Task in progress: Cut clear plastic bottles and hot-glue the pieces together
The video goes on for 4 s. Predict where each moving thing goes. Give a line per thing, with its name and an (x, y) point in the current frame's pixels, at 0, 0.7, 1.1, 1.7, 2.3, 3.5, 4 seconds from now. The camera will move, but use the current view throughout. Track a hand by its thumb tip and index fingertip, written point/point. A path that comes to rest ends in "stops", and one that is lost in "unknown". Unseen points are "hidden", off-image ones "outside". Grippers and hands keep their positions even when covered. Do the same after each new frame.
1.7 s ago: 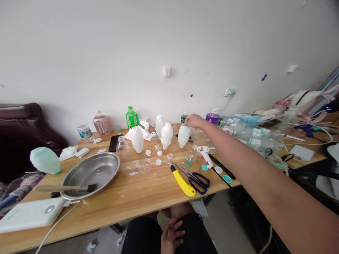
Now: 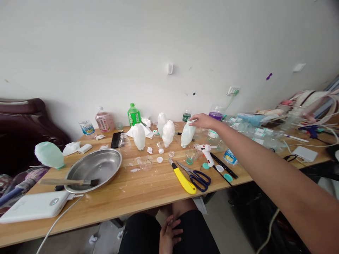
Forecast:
small white bottle cap: (161, 151) (161, 151) (161, 151) (161, 151) (161, 151) (150, 170) (131, 191)
left hand: (173, 220)/(173, 216) (172, 220)/(173, 217) (172, 221)/(173, 218) (172, 222)/(173, 219) (175, 180)/(181, 178) (149, 176)/(149, 174) (131, 196)/(131, 192)
right hand: (190, 125)/(189, 122) (187, 132)/(183, 123) (174, 122)/(172, 119) (173, 123)/(174, 122) (174, 123)/(175, 122) (171, 122)/(171, 119) (169, 122)/(170, 121)

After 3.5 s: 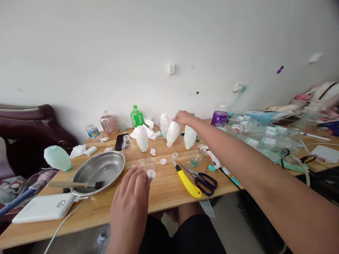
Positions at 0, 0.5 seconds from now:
small white bottle cap: (151, 174) (134, 195)
left hand: (151, 181)/(151, 179) (133, 201)/(133, 196)

